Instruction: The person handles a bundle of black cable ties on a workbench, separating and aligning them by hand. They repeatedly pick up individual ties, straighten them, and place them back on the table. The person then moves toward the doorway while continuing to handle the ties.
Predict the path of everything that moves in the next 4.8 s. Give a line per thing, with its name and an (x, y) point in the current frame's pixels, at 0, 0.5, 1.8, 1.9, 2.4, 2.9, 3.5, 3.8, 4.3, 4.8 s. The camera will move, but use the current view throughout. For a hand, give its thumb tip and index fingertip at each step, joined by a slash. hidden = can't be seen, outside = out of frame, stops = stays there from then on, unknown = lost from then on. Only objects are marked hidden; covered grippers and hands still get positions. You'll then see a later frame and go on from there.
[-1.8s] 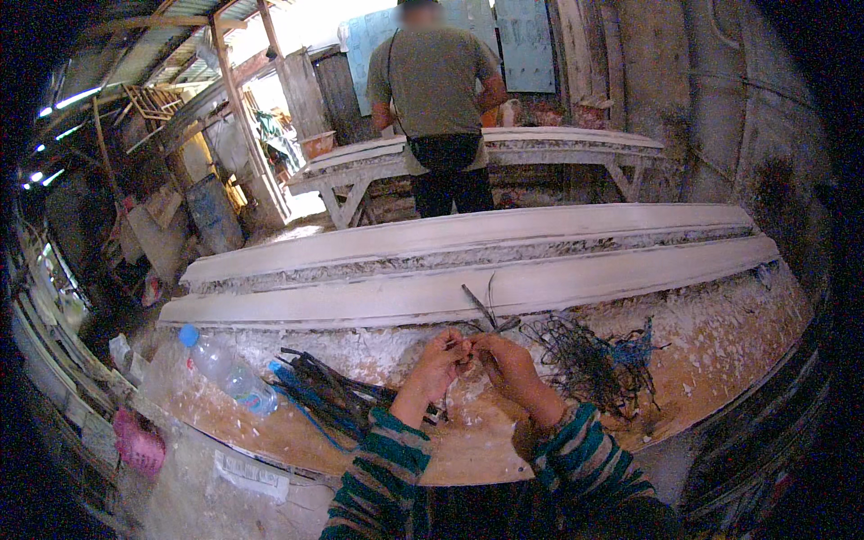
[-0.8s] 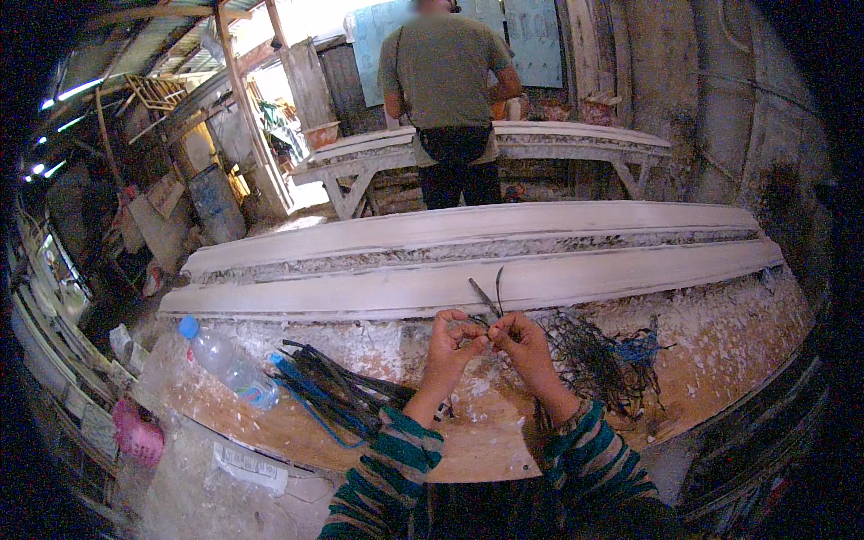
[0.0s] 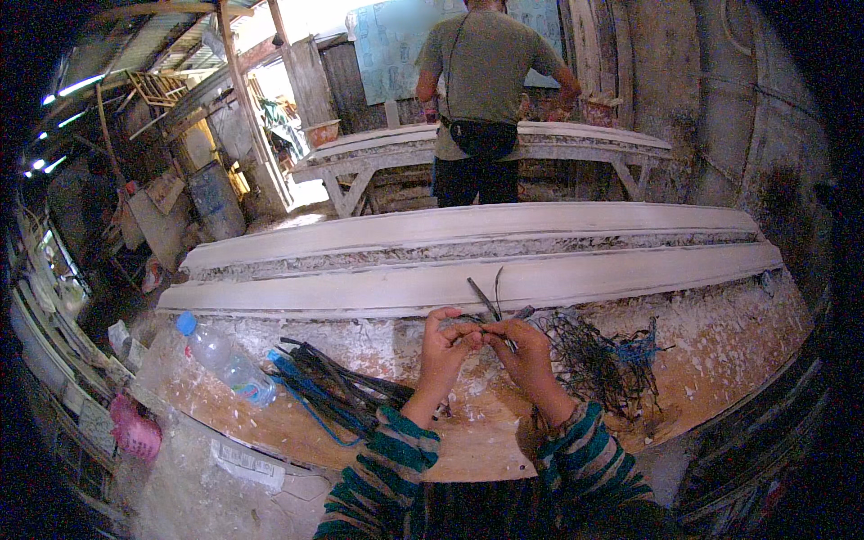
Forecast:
short thin black strip: (489, 332) (488, 335) (474, 345) (476, 353) (517, 520) outside outside outside hidden outside
left hand: (480, 334)/(459, 313) (481, 338)/(468, 321) (473, 358)/(469, 346) (471, 371)/(466, 358) (500, 539)/(501, 532) outside outside outside unknown
right hand: (491, 339)/(490, 328) (489, 342)/(494, 338) (478, 357)/(478, 353) (478, 366)/(478, 363) (517, 537)/(520, 531) outside outside outside unknown

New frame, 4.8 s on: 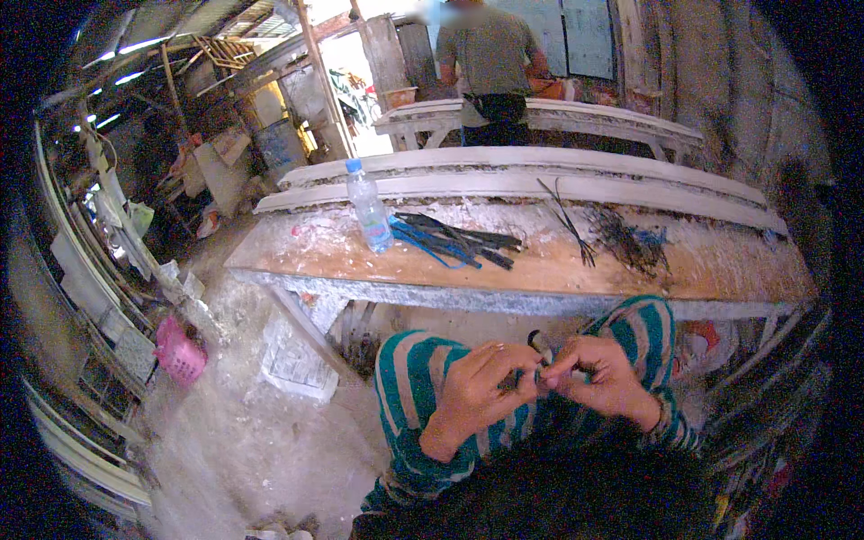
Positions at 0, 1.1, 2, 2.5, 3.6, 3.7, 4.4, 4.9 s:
short thin black strip: (539, 356) (523, 249) (522, 267) (538, 280) (531, 262) (531, 263) (543, 268) (517, 270)
left hand: (529, 368)/(529, 357) (522, 257)/(521, 251) (519, 259)/(520, 267) (539, 278)/(540, 267) (514, 259)/(513, 251) (514, 260)/(513, 252) (536, 287)/(531, 280) (499, 261)/(493, 255)
right hand: (548, 383)/(548, 378) (526, 257)/(534, 246) (526, 278)/(534, 272) (539, 289)/(541, 281) (549, 254)/(550, 248) (549, 254)/(550, 247) (556, 257)/(549, 244) (538, 289)/(535, 282)

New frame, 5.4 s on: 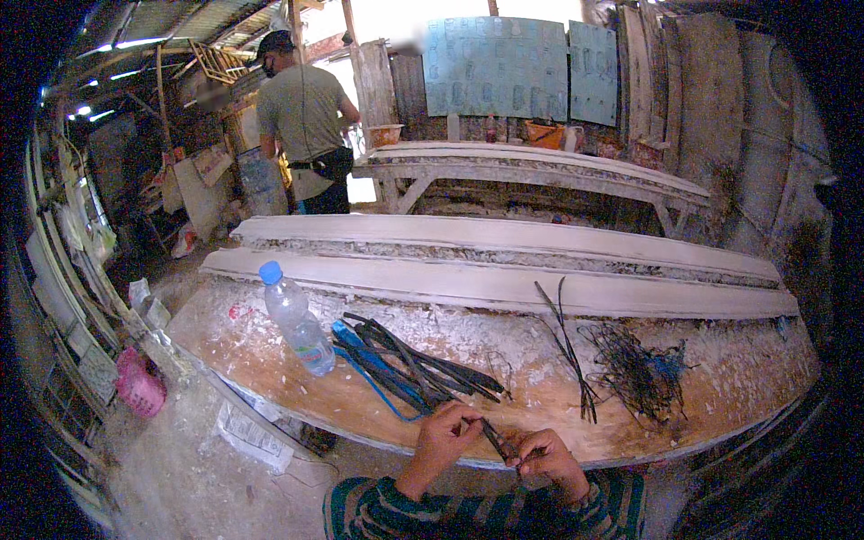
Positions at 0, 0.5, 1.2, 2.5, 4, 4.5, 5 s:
short thin black strip: (495, 441) (526, 449) (484, 443) (484, 438) (523, 442) (478, 445) (482, 444)
left hand: (478, 424)/(477, 416) (517, 486)/(513, 477) (467, 410)/(457, 409) (462, 406)/(451, 409) (513, 471)/(502, 463) (462, 410)/(453, 409) (467, 413)/(463, 410)
right hand: (517, 473)/(514, 464) (531, 422)/(536, 416) (504, 472)/(497, 459) (503, 462)/(497, 454) (530, 410)/(528, 405) (495, 474)/(489, 464) (493, 478)/(491, 467)

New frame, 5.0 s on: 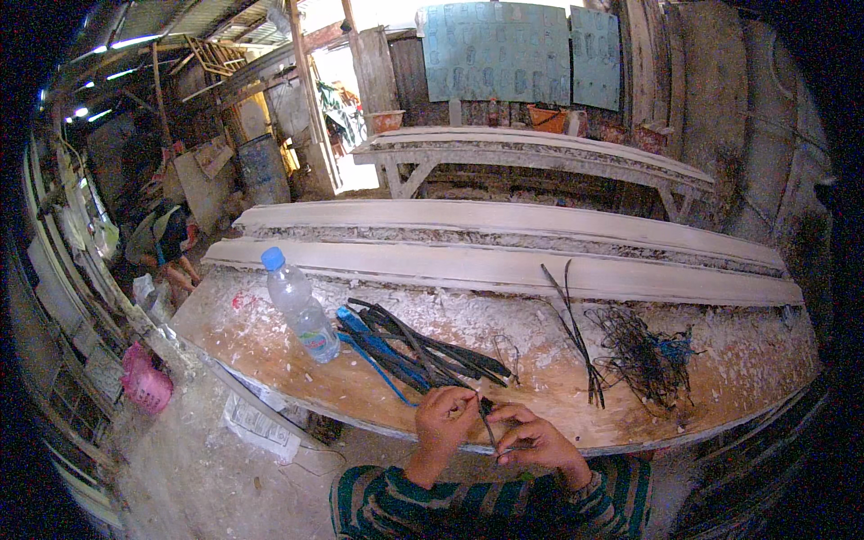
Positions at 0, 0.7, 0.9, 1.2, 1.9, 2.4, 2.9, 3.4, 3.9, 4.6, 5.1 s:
short thin black strip: (490, 431) (514, 416) (530, 428) (541, 438) (481, 420) (442, 433) (493, 426) (569, 470) (612, 493) (511, 455) (488, 453)
left hand: (474, 399)/(470, 395) (506, 427)/(505, 419) (529, 459)/(527, 453) (540, 472)/(535, 465) (458, 395)/(449, 395) (437, 392)/(427, 386) (474, 433)/(471, 423) (543, 500)/(541, 493) outside/(566, 537) (483, 452)/(486, 442) (464, 434)/(465, 424)
right hand: (501, 465)/(499, 454) (515, 418)/(528, 414) (523, 408)/(533, 404) (531, 400)/(529, 395) (501, 446)/(496, 434) (445, 484)/(443, 469) (497, 446)/(508, 447) (595, 438)/(603, 425) (632, 450)/(638, 436) (536, 481)/(542, 472) (509, 492)/(514, 481)

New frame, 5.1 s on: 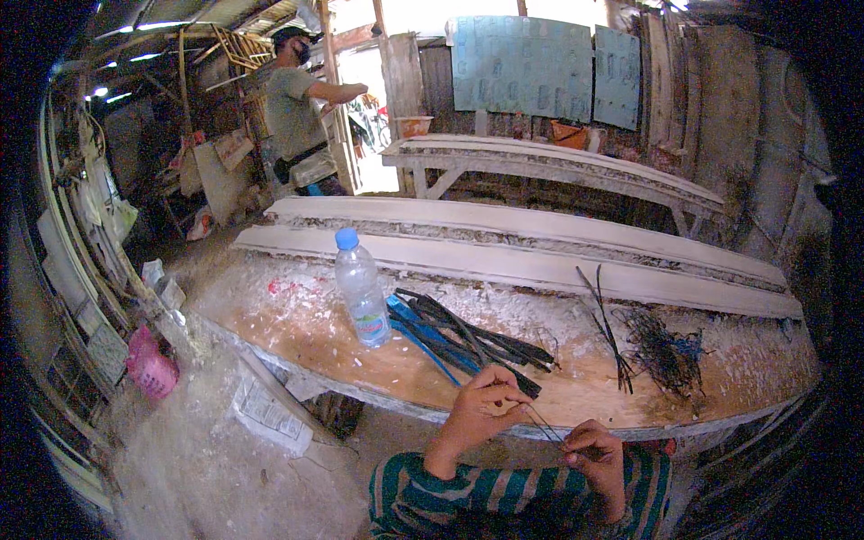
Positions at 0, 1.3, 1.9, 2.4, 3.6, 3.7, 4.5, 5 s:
short thin black strip: (544, 425) (537, 432) (620, 452) (638, 536) hidden hidden hidden hidden
left hand: (522, 409)/(525, 398) (530, 404)/(530, 395) (607, 484)/(608, 475) outside (530, 513)/(533, 504) (526, 484)/(529, 476) (462, 336)/(439, 316) (472, 347)/(463, 340)
right hand: (561, 462)/(566, 451) (542, 482)/(543, 469) (627, 418)/(632, 420) (657, 502)/(664, 495) (620, 495)/(619, 496) (643, 453)/(640, 454) (559, 356)/(555, 348) (489, 357)/(488, 348)

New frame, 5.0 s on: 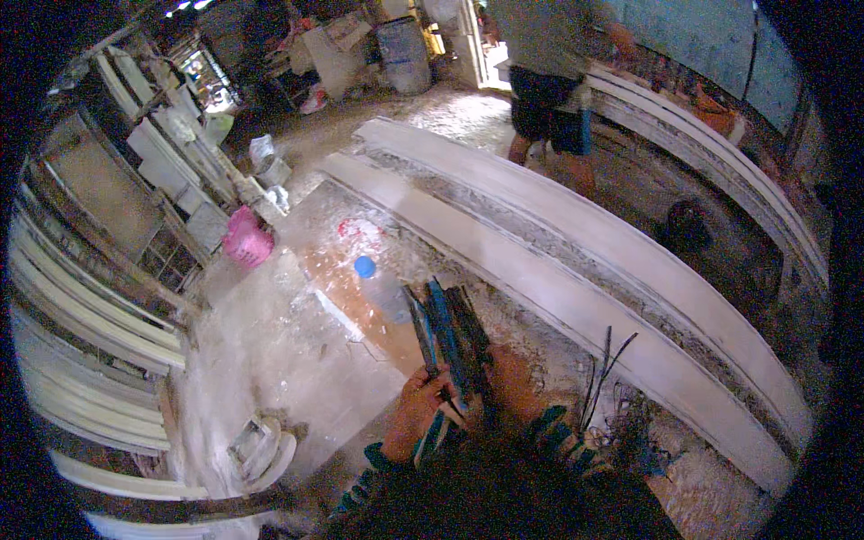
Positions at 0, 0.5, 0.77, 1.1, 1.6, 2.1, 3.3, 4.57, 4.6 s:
long curved black strip: (427, 351) (431, 336) (344, 334) (240, 346) (221, 302) (214, 239) (231, 172) (343, 76) (348, 74)
long flat black strip: (475, 344) (506, 340) (513, 343) (502, 346) (545, 317) (376, 216) (235, 174) (347, 74) (352, 71)
left hand: (445, 379)/(445, 367) (427, 382)/(433, 376) (333, 382)/(338, 376) (247, 362)/(249, 362) (221, 310)/(227, 309) (219, 238)/(221, 243) (233, 175)/(234, 178) (338, 76)/(341, 78) (343, 74)/(345, 76)
right hand: (486, 366)/(492, 356) (511, 364)/(516, 356) (515, 369)/(524, 366) (512, 358)/(520, 356) (535, 338)/(543, 342) (379, 214)/(381, 210) (235, 180)/(237, 178) (339, 81)/(341, 82) (343, 78)/(345, 79)

